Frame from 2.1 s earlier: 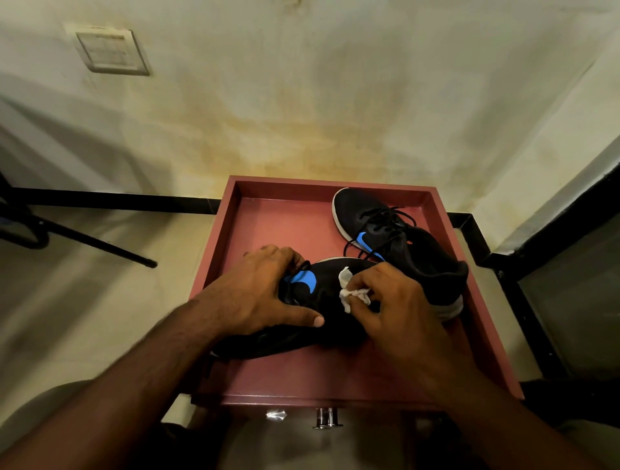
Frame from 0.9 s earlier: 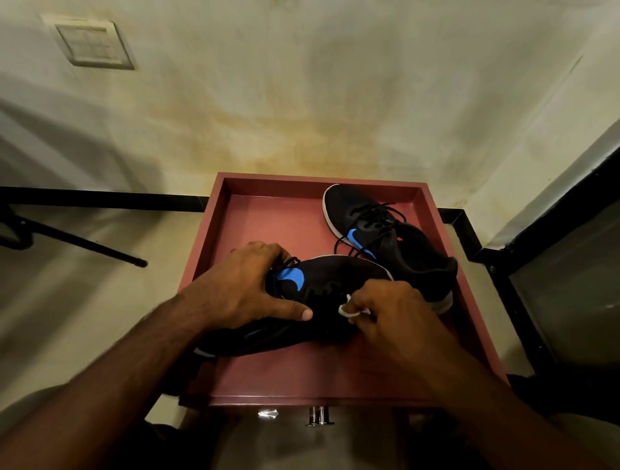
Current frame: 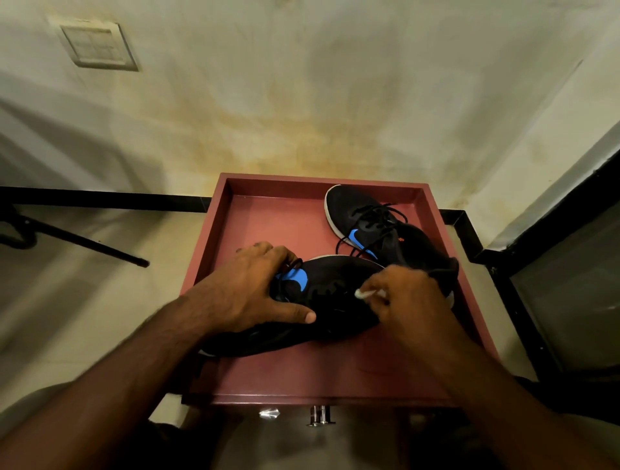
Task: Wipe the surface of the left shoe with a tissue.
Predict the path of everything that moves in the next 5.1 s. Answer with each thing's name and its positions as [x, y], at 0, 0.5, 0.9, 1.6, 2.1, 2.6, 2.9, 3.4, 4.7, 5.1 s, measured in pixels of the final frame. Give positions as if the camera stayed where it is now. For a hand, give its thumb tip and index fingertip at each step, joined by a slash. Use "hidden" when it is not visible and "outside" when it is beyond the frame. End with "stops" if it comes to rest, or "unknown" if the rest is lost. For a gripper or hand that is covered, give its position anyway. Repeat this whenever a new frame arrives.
crumpled white tissue: [368, 293] [383, 275] [319, 304] [337, 303] [333, 322] [356, 276] [361, 295] [341, 286] [332, 325] [348, 317]
right hand: [367, 289]/[361, 288] [378, 271]/[377, 271] [330, 309]/[320, 305] [340, 313]/[334, 309] [329, 330]/[327, 323] [352, 295]/[352, 288] [356, 311]/[346, 284] [353, 302]/[338, 278] [326, 335]/[323, 329] [340, 325]/[336, 318]

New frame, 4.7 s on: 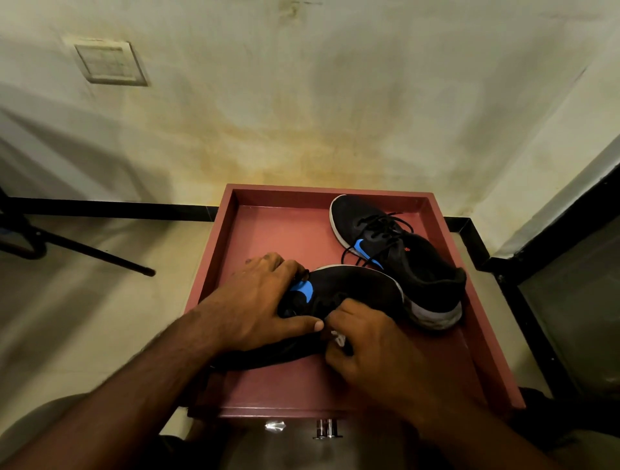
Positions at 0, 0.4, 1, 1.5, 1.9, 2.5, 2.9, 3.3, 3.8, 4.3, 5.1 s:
black sneaker with blue swoosh (left foot): [300, 316] [300, 316] [301, 318] [311, 312] [300, 300] [296, 301] [294, 302] [290, 303] stops
crumpled white tissue: [339, 337] [355, 329] [372, 293] [426, 283] [426, 277] [387, 299] [362, 302] [305, 345] [303, 363] [290, 362] [297, 369]
black sneaker with blue swoosh (right foot): [398, 259] [398, 259] [398, 259] [398, 259] [398, 259] [368, 274] [363, 280] stops
left hand: [323, 322]/[306, 273] [323, 321]/[305, 276] [323, 319]/[306, 276] [328, 334]/[296, 289] [302, 317]/[271, 268] [277, 244]/[262, 251] [274, 252]/[279, 243] [315, 328]/[312, 330] [308, 347]/[312, 351] [312, 334]/[302, 346] [311, 336]/[299, 345]
right hand: [332, 348]/[330, 341] [347, 337]/[342, 330] [376, 296]/[378, 295] [421, 291]/[414, 280] [425, 274]/[430, 280] [381, 287]/[375, 284] [361, 299]/[355, 288] [315, 351]/[309, 345] [312, 370]/[308, 363] [301, 363]/[299, 361] [303, 364]/[307, 368]

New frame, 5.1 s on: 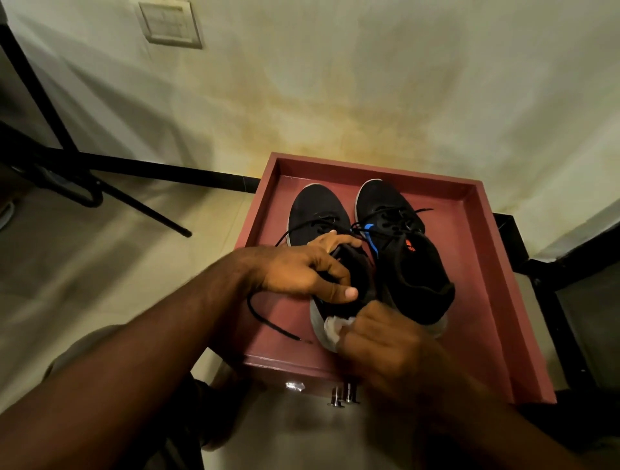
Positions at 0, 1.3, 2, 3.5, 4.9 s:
black sneaker with blue swoosh (left foot): [329, 266] [342, 265] [318, 274] stops
crumpled white tissue: [336, 329] [424, 247] [431, 247] [312, 311] [338, 286]
left hand: [350, 301]/[337, 309] [365, 230]/[356, 267] [344, 299]/[307, 247] [328, 249]/[314, 244] [336, 252]/[322, 252]
right hand: [343, 324]/[344, 330] [438, 257]/[431, 239] [430, 248]/[429, 234] [329, 320]/[314, 306] [333, 294]/[344, 312]

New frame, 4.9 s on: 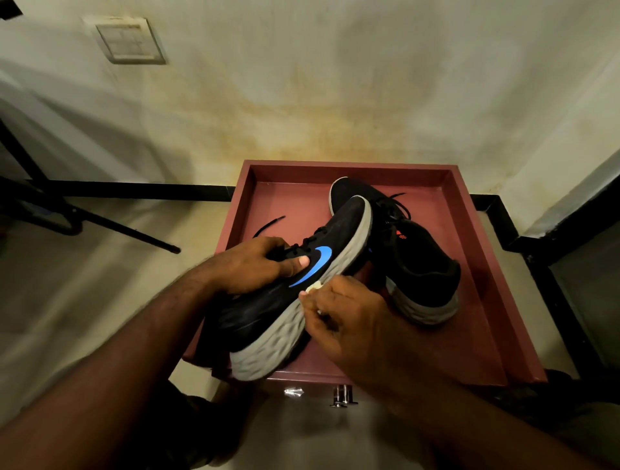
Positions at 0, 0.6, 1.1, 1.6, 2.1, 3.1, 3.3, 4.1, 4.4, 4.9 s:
black sneaker with blue swoosh (left foot): [296, 284] [299, 285] [301, 288] [302, 286] [296, 280] [293, 264] [290, 265] [319, 283] [330, 283] [308, 286]
crumpled white tissue: [313, 290] [292, 311] [375, 208] [330, 287] [285, 323] [266, 348] [275, 355] [351, 312] [379, 296] [353, 287]
left hand: [309, 255]/[298, 256] [311, 258]/[297, 260] [315, 261]/[302, 264] [315, 257]/[295, 265] [301, 246]/[281, 253] [292, 234]/[296, 204] [293, 234]/[291, 220] [289, 228]/[276, 236] [303, 224]/[278, 212] [304, 288]/[274, 219]
right hand: [308, 298]/[321, 315] [305, 329]/[302, 322] [384, 242]/[372, 206] [328, 312]/[319, 299] [289, 351]/[282, 333] [279, 361]/[284, 362] [292, 357]/[277, 342] [367, 336]/[347, 340] [382, 291]/[365, 281] [361, 282]/[350, 281]

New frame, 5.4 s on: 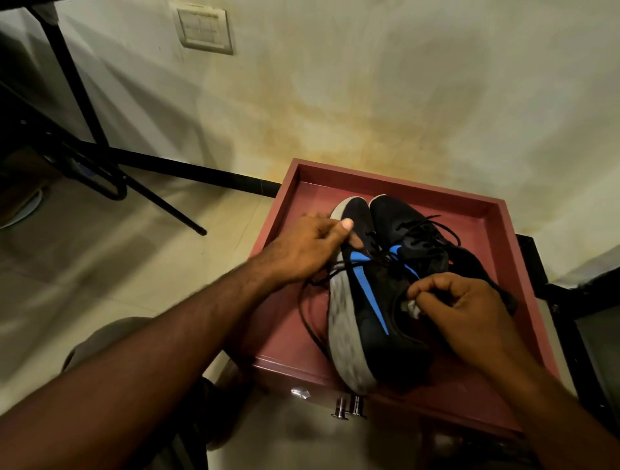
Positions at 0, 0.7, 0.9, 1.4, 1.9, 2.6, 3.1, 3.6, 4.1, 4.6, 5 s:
black sneaker with blue swoosh (left foot): [367, 293] [364, 287] [365, 287] [366, 285] [364, 286] [365, 289] [359, 276] [350, 272] [360, 310] [367, 317] [362, 312]
crumpled white tissue: [413, 308] [365, 286] [354, 277] [365, 316] [368, 350] [369, 273] [357, 218] [351, 211] [334, 207] [333, 223] [316, 215]
left hand: [353, 227]/[359, 244] [363, 241]/[357, 205] [362, 239]/[361, 204] [361, 239]/[360, 202] [361, 240]/[358, 202] [373, 263]/[375, 250] [355, 222]/[353, 211] [349, 211]/[350, 196] [337, 204]/[336, 194] [335, 220]/[335, 214] [319, 213]/[314, 209]
right hand: [418, 295]/[407, 296] [382, 299]/[375, 287] [370, 290]/[358, 277] [380, 330]/[374, 327] [388, 363]/[382, 367] [375, 274]/[379, 261] [365, 305]/[364, 256] [367, 340]/[364, 263] [423, 392]/[377, 320] [437, 381]/[394, 312] [430, 375]/[387, 308]

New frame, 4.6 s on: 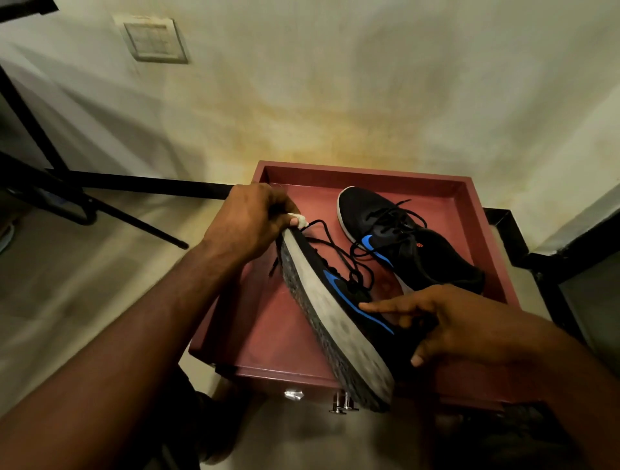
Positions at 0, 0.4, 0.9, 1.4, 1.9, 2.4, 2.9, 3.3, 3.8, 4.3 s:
black sneaker with blue swoosh (left foot): [343, 310] [337, 306] [333, 306] [331, 304] [334, 309] [331, 310] [306, 297] [309, 298] stops
crumpled white tissue: [298, 221] [281, 214] [290, 217] [287, 213] [283, 213] [294, 234] [286, 232] [299, 214] [370, 287] [352, 280]
left hand: [299, 217]/[299, 211] [283, 212]/[278, 209] [290, 213]/[289, 210] [288, 208]/[285, 204] [280, 209]/[280, 202] [290, 231]/[294, 226] [283, 230]/[279, 229] [298, 208]/[297, 210] [323, 243]/[342, 238] [324, 283]/[316, 266]
right hand: [414, 365]/[363, 302] [407, 359]/[357, 298] [407, 355]/[355, 297] [405, 356]/[354, 297] [405, 362]/[354, 302] [403, 359]/[352, 305] [357, 348]/[326, 306] [337, 377]/[306, 353] [377, 264]/[372, 253] [354, 283]/[360, 262]

